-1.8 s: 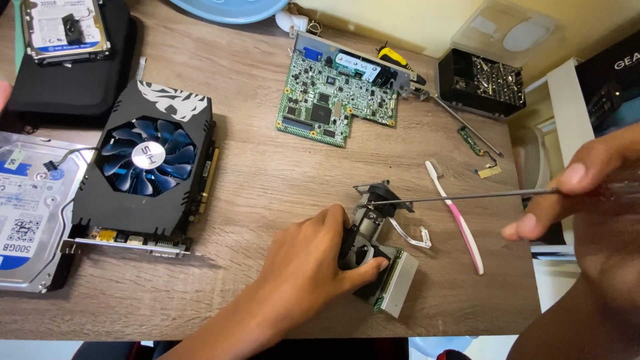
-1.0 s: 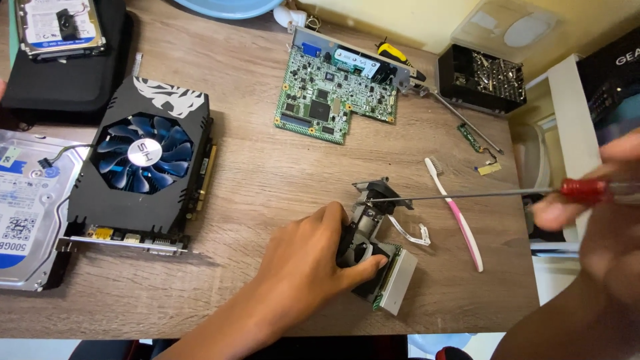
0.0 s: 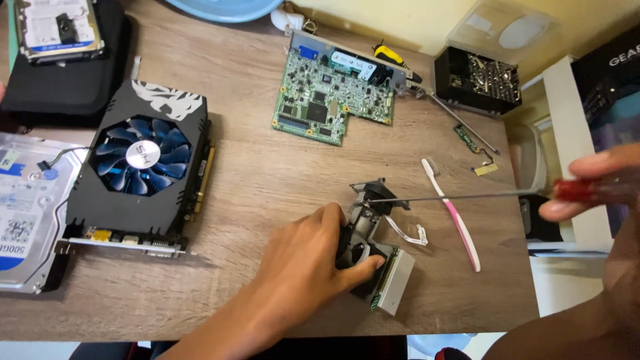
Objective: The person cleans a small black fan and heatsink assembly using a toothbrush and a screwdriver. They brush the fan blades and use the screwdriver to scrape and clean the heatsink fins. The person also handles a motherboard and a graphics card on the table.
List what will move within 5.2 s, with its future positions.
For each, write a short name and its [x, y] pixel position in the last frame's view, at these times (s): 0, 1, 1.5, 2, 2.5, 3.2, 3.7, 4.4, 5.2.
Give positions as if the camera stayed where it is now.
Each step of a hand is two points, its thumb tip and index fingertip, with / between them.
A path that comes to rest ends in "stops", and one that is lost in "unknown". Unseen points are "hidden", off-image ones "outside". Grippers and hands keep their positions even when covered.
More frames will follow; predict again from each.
black lens and fan assembly with silver heatsink: [369, 248] [370, 250] [375, 247] [362, 247] [371, 248] [320, 202] [316, 199] [304, 200] [302, 203]
red-handled screwdriver: [502, 194] [567, 243] [509, 253] [451, 244] [451, 246] [429, 237] [417, 236] [398, 309] [389, 314]
left hand: [381, 260]/[335, 239] [386, 273]/[344, 229] [377, 312]/[395, 247] [354, 311]/[375, 243] [368, 307]/[383, 242] [309, 251]/[334, 199] [334, 262]/[325, 196] [313, 263]/[312, 190] [306, 271]/[309, 186]
right hand: outside/[590, 165] outside [567, 308]/[571, 311] [478, 294]/[468, 284] [464, 284]/[466, 260] [454, 272]/[453, 266] [441, 269]/[443, 264] [449, 333]/[440, 326] [432, 338]/outside

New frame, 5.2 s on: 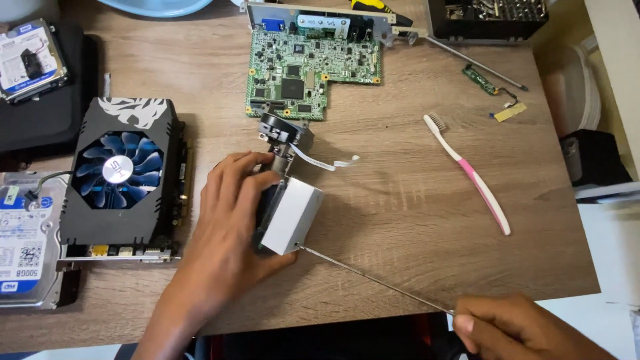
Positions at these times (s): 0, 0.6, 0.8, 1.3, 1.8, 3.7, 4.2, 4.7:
red-handled screwdriver: [405, 294] [413, 287] [414, 289] [411, 290] [397, 288] [401, 306] [405, 322] [458, 295]
left hand: [299, 262]/[280, 175] [298, 251]/[281, 170] [297, 250]/[284, 170] [300, 243]/[287, 174] [296, 245]/[281, 170] [302, 240]/[281, 162] [305, 241]/[284, 163] [320, 248]/[287, 168]
right hand: [454, 316]/[480, 353] [469, 305]/[464, 316] [463, 310]/[471, 345] [479, 320]/[461, 289] [440, 312]/[411, 314] outside/[456, 336] [444, 345]/outside [501, 306]/[558, 342]

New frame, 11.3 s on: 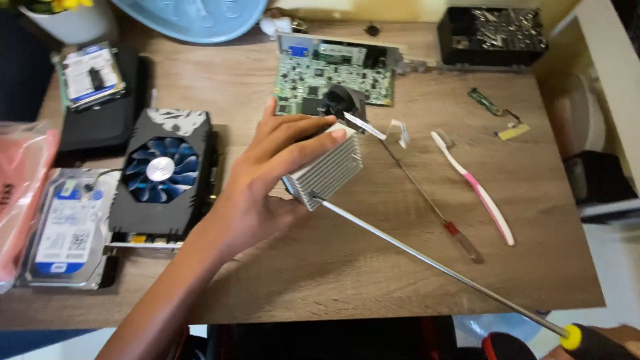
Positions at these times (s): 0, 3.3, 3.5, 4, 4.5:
black lens and fan assembly with silver heatsink: [325, 150] [319, 158] stops
left hand: [328, 193]/[336, 132] [326, 174]/[350, 161] [325, 172]/[348, 162] [319, 174]/[349, 157] [319, 179]/[353, 162]

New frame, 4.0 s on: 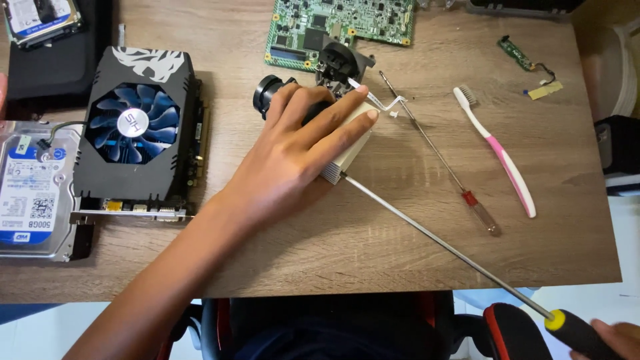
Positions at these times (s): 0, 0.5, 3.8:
black lens and fan assembly with silver heatsink: [330, 110] [333, 113] [343, 117]
left hand: [328, 130]/[369, 108] [327, 137]/[372, 116] [359, 142]/[378, 129]

